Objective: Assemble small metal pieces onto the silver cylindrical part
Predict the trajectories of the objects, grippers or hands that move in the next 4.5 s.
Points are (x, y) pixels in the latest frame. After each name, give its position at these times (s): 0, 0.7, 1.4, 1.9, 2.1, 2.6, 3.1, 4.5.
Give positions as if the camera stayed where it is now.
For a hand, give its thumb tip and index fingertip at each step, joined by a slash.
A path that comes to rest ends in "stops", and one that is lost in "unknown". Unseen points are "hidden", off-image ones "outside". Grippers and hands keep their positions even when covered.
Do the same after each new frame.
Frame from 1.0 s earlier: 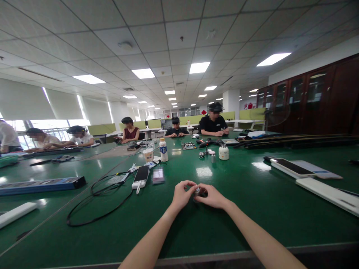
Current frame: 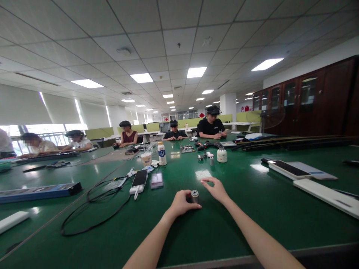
right hand: (203, 182)/(201, 182) (202, 183)/(200, 178) (195, 190)/(194, 189) (196, 190)/(196, 182) (195, 191)/(195, 186) (204, 185)/(205, 184) (202, 205)/(201, 201) (196, 192)/(192, 189)

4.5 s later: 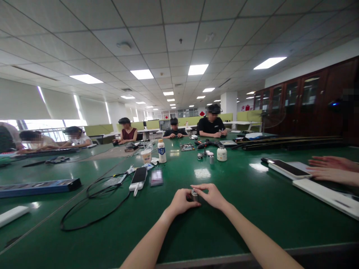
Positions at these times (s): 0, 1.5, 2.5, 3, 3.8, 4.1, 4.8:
right hand: (196, 190)/(191, 186) (204, 189)/(201, 186) (194, 190)/(193, 187) (195, 190)/(195, 186) (203, 183)/(203, 183) (197, 186)/(197, 187) (197, 184)/(199, 181)

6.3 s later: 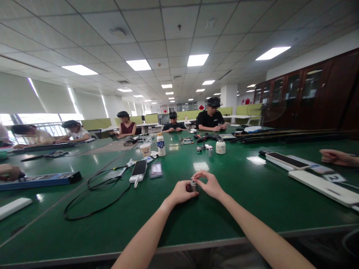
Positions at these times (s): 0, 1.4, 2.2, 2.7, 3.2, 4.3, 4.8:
right hand: (195, 180)/(194, 178) (206, 181)/(204, 177) (194, 180)/(193, 180) (194, 181)/(194, 178) (205, 179)/(204, 177) (199, 174)/(198, 169) (200, 173)/(200, 170)

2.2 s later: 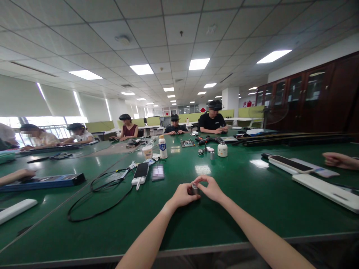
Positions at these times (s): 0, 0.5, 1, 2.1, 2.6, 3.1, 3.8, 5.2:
right hand: (196, 183)/(194, 183) (196, 184)/(196, 181) (207, 182)/(206, 179) (200, 176)/(200, 172) (202, 175)/(202, 172) (204, 179)/(203, 177) (198, 179)/(197, 176) (196, 182)/(195, 183)

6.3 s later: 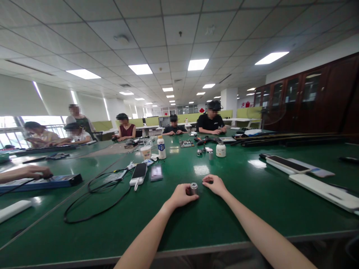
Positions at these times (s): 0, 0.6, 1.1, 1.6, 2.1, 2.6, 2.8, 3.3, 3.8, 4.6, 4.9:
left hand: (198, 197)/(196, 192) (198, 197)/(196, 187) (198, 197)/(197, 188) (198, 198)/(196, 188) (198, 197)/(197, 187) (198, 197)/(197, 187) (198, 197)/(197, 188) (198, 197)/(197, 186) (197, 196)/(197, 187) (194, 182)/(194, 181) (184, 180)/(184, 180)
right hand: (203, 183)/(203, 180) (194, 182)/(194, 183) (195, 183)/(194, 184) (195, 184)/(195, 178) (203, 178)/(204, 176) (203, 181)/(203, 179) (201, 175)/(200, 175) (195, 182)/(194, 181) (197, 178)/(198, 176) (192, 194)/(193, 187) (192, 194)/(194, 188)

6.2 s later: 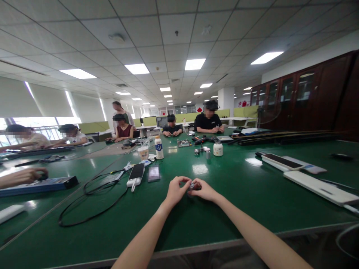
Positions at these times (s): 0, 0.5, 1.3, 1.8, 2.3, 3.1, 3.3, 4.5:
left hand: (190, 182)/(191, 181) (191, 184)/(190, 181) (182, 179)/(182, 179) (190, 182)/(191, 181) (190, 183)/(192, 181) (194, 194)/(192, 181) stops
right hand: (189, 194)/(191, 187) (189, 193)/(190, 186) (189, 193)/(191, 187) (188, 193)/(191, 188) (191, 195)/(190, 185) (193, 179)/(193, 177) (190, 183)/(192, 179) (192, 181)/(192, 181)

